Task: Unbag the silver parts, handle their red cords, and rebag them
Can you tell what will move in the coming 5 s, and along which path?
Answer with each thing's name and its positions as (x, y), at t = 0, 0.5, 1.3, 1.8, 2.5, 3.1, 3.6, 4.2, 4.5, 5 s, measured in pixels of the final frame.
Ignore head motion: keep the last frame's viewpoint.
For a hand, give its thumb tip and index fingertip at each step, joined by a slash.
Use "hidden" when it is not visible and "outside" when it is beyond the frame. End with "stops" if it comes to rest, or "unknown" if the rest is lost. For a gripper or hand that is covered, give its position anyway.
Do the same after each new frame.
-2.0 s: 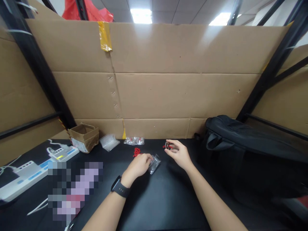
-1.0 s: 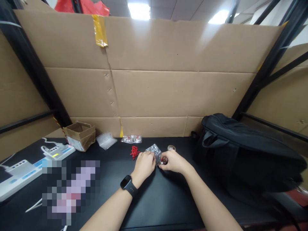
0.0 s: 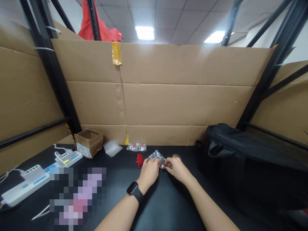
small clear plastic bag: (157, 158) (157, 157) (156, 155) (157, 154) (157, 157) (161, 159) (161, 160) (160, 160) (163, 163) (163, 159)
pair of silver discs with red cords: (163, 165) (163, 163) (161, 163) (162, 161) (160, 161) (162, 160) (163, 160) (161, 158) (162, 158) (163, 160)
left hand: (158, 164)/(160, 166) (158, 163)/(159, 165) (158, 166)/(161, 160) (158, 167)/(163, 159) (159, 167)/(156, 157) (159, 173)/(165, 161) (159, 174)/(164, 161) (156, 173)/(163, 162) (153, 164)/(160, 160) (157, 161)/(157, 163)
right hand: (167, 167)/(165, 167) (167, 165)/(165, 163) (165, 166)/(165, 160) (163, 165)/(165, 161) (164, 164)/(165, 156) (162, 164)/(164, 156) (164, 163)/(164, 155) (165, 161)/(163, 154) (170, 159)/(165, 157) (169, 161)/(169, 162)

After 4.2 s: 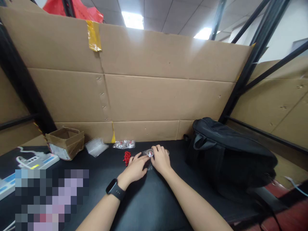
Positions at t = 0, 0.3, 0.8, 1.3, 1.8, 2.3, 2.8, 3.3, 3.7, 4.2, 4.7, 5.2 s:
small clear plastic bag: (149, 156) (152, 158) (151, 155) (151, 159) (151, 158) (150, 158) (142, 147) (141, 143) stops
pair of silver discs with red cords: (150, 153) (151, 153) (151, 155) (151, 159) (151, 158) (150, 158) (142, 147) (141, 143) stops
small clear plastic bag: hidden hidden hidden hidden hidden hidden hidden hidden hidden (100, 146) (97, 143) (120, 145)
left hand: (145, 169)/(151, 157) (141, 160)/(149, 156) (145, 157)/(146, 159) (145, 158)/(147, 155) (147, 160)/(150, 158) (150, 164)/(154, 161) (150, 159)/(149, 151) (124, 150)/(123, 145) (112, 158)/(110, 152) (106, 154)/(106, 151) (100, 149)/(102, 149) (122, 144)/(123, 143)
right hand: (154, 156)/(152, 149) (159, 154)/(153, 152) (157, 156)/(158, 157) (157, 159)/(155, 153) (155, 159)/(152, 159) (155, 160)/(154, 156) (164, 151)/(163, 149) (165, 155)/(162, 150) (166, 156)/(162, 150) (165, 155)/(163, 149) (165, 152)/(164, 146) (166, 152)/(164, 143)

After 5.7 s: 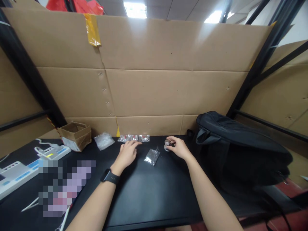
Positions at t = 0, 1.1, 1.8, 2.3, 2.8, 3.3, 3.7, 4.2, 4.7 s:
small silver disc: (167, 142) (165, 144) (156, 143) (148, 147) (147, 149) (147, 151) stops
short red cord: hidden hidden (141, 146) (146, 148) (145, 150) (146, 151) (146, 151) (147, 151) (149, 151)
left hand: (133, 150)/(141, 144) (131, 155)/(130, 156) (139, 147)/(142, 146) (147, 149)/(148, 148) (146, 150)/(148, 149) (148, 151)/(149, 153) stops
right hand: (168, 147)/(166, 139) (166, 148)/(164, 141) (156, 149)/(156, 138) (148, 155)/(149, 142) (147, 157)/(148, 146) (147, 158)/(149, 149) (150, 152)/(148, 151) (150, 151)/(149, 150) (152, 151)/(150, 151)

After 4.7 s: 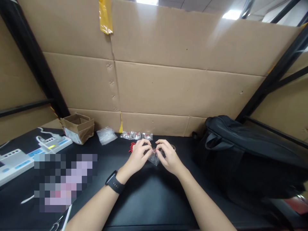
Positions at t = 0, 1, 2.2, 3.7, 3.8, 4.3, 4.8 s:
small silver disc: (154, 151) (148, 154) (147, 151) stops
small silver disc: hidden hidden (171, 145) (154, 148) stops
left hand: (153, 149)/(153, 153) (150, 151)/(152, 152) (131, 154)/(134, 153) (155, 148)/(155, 150) (155, 147)/(155, 150) (157, 150)/(156, 149) (154, 151)/(154, 152)
right hand: (158, 151)/(156, 152) (168, 144)/(165, 141) (173, 150)/(170, 143) (154, 156)/(154, 144) (154, 156)/(154, 144) (154, 156)/(156, 149) (153, 157)/(154, 149)

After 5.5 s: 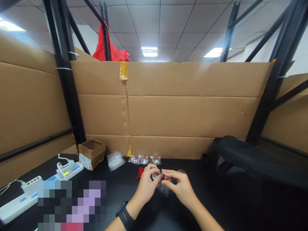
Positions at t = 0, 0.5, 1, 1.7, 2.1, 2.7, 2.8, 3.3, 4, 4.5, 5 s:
small clear plastic bag: (164, 189) (164, 189) (164, 189) (164, 189) (164, 189) (164, 189) (164, 189) (164, 189) (166, 184) (164, 182) (163, 181)
small silver disc: (154, 176) (154, 176) (156, 178) (163, 173) (165, 175) (163, 173) (164, 174) (170, 172) (180, 189) (175, 188) (171, 187)
small silver disc: (161, 175) (159, 183) (167, 175) (172, 170) (167, 175) (165, 174) (165, 174) (171, 172) (180, 188) (176, 188) (171, 187)
short red cord: (163, 175) (162, 181) (169, 174) (174, 170) (169, 174) (168, 174) (168, 175) (174, 174) (183, 189) (178, 189) (174, 186)
left hand: (162, 175)/(162, 177) (155, 171)/(157, 170) (157, 174)/(158, 177) (160, 171)/(161, 170) (164, 174)/(163, 173) (161, 173)/(161, 172) (161, 173)/(162, 173) (164, 175)/(165, 175) (170, 210)/(175, 196) (168, 212)/(173, 197) (166, 214)/(173, 197)
right hand: (163, 182)/(162, 175) (166, 178)/(164, 180) (172, 171)/(171, 173) (176, 167)/(175, 166) (170, 171)/(173, 168) (164, 182)/(164, 167) (164, 183)/(164, 167) (171, 180)/(170, 166) (181, 195)/(173, 186) (175, 195)/(174, 189) (174, 192)/(171, 187)

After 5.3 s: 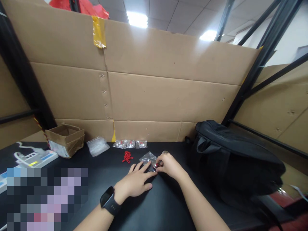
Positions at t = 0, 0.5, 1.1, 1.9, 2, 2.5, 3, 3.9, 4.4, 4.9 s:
small clear plastic bag: (149, 161) (148, 159) (146, 158) (146, 155) (146, 153) (146, 155) (147, 158) (150, 164) (149, 162) (149, 156)
small silver disc: (156, 166) (152, 165) (152, 165) (149, 160) (149, 161) (150, 161) (150, 159) (152, 157) (150, 156) (150, 156)
small silver disc: (157, 165) (152, 165) (152, 165) (150, 160) (149, 161) (150, 161) (151, 159) (153, 157) (150, 156) (150, 156)
short red cord: (158, 165) (155, 166) (154, 166) (151, 160) (150, 160) (150, 161) (150, 159) (152, 157) stops
left hand: (151, 187)/(157, 173) (148, 187)/(155, 172) (148, 164)/(148, 168) (146, 163)/(149, 159) (146, 165)/(149, 158) (148, 167)/(150, 157) (148, 169)/(152, 157) (150, 176)/(151, 149) (138, 166)/(149, 156) (143, 159)/(144, 161)
right hand: (157, 171)/(156, 166) (157, 168)/(153, 165) (156, 168)/(153, 165) (154, 165)/(152, 162) (153, 165)/(152, 163) (153, 163)/(151, 163) (153, 158)/(156, 158) (150, 161)/(156, 154) (156, 157)/(155, 154) (155, 159)/(154, 160)

